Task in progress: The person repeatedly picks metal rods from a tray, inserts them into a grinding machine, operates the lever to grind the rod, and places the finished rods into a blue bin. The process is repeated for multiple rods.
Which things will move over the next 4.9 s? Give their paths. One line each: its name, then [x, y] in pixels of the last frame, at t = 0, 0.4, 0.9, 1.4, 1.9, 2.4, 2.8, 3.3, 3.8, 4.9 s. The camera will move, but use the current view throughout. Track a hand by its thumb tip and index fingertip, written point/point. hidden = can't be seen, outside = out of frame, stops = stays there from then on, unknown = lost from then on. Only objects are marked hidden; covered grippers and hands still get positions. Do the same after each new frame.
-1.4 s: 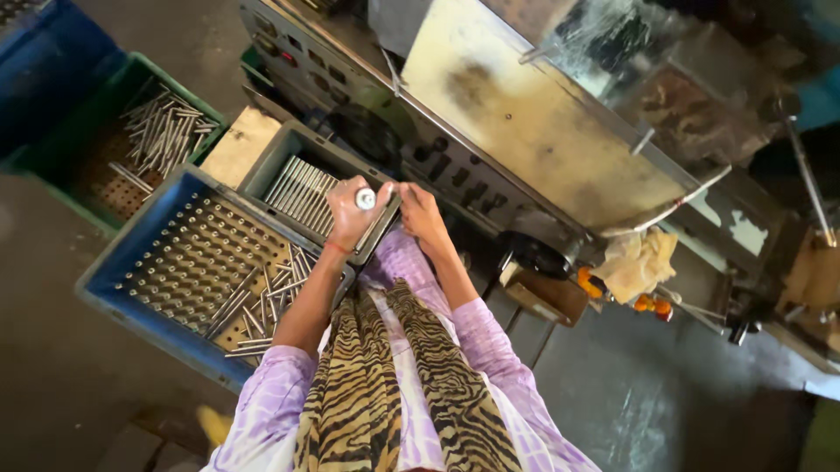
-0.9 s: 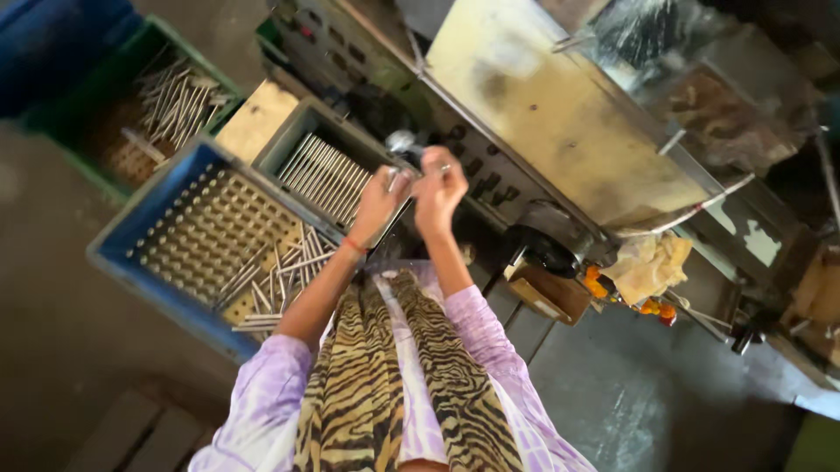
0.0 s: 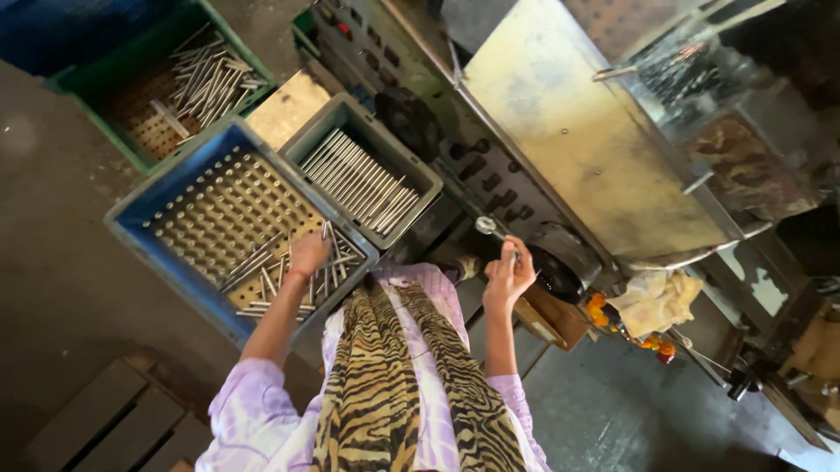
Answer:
ring-headed metal clamp with handle: [493, 229] [485, 224] [481, 206] [477, 227] [494, 219] [501, 226] [510, 245] [523, 239] [531, 228] [544, 231]
steel rod: hidden [388, 205] [449, 236] [461, 228] [467, 239] [459, 253] [493, 250] [505, 246] [509, 233] [499, 246]
left hand: [341, 227]/[330, 231] [370, 217]/[371, 212] [472, 216]/[477, 196] [481, 242]/[483, 224] [508, 230]/[494, 225] [512, 232]/[485, 239] [522, 261]/[501, 266] [531, 252]/[507, 264] [541, 243]/[532, 226] [555, 237]/[549, 235]
right hand: [509, 244]/[507, 239] [500, 239]/[499, 232] [499, 228]/[499, 217] [510, 232]/[487, 247] [531, 232]/[514, 243] [512, 248]/[526, 248] [524, 275]/[530, 270] [535, 268]/[540, 266] [547, 272]/[540, 270] [546, 264]/[543, 266]

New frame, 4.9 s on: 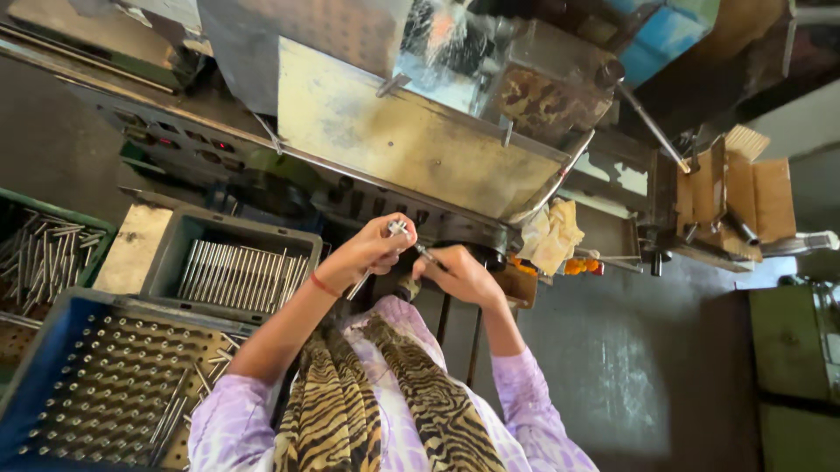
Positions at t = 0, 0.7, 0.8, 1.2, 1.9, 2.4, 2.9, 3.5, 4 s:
ring-headed metal clamp with handle: [403, 233] [426, 223] [427, 224] [439, 190] [451, 15] [438, 10] outside outside outside
steel rod: [370, 267] [407, 249] [407, 250] [412, 225] [461, 45] [451, 38] [465, 17] [456, 15] [451, 9]
steel rod with clamp attached: hidden hidden hidden hidden [459, 0] [450, 4] [457, 12] [448, 18] [445, 12]
left hand: [412, 235]/[407, 235] [440, 226]/[433, 222] [443, 226]/[435, 223] [457, 191]/[449, 192] outside outside outside outside outside
right hand: [421, 259]/[421, 262] [451, 264]/[474, 265] [455, 262]/[481, 262] [474, 220]/[480, 235] [680, 125]/[683, 144] [679, 142]/[671, 162] [688, 140]/[677, 160] stops

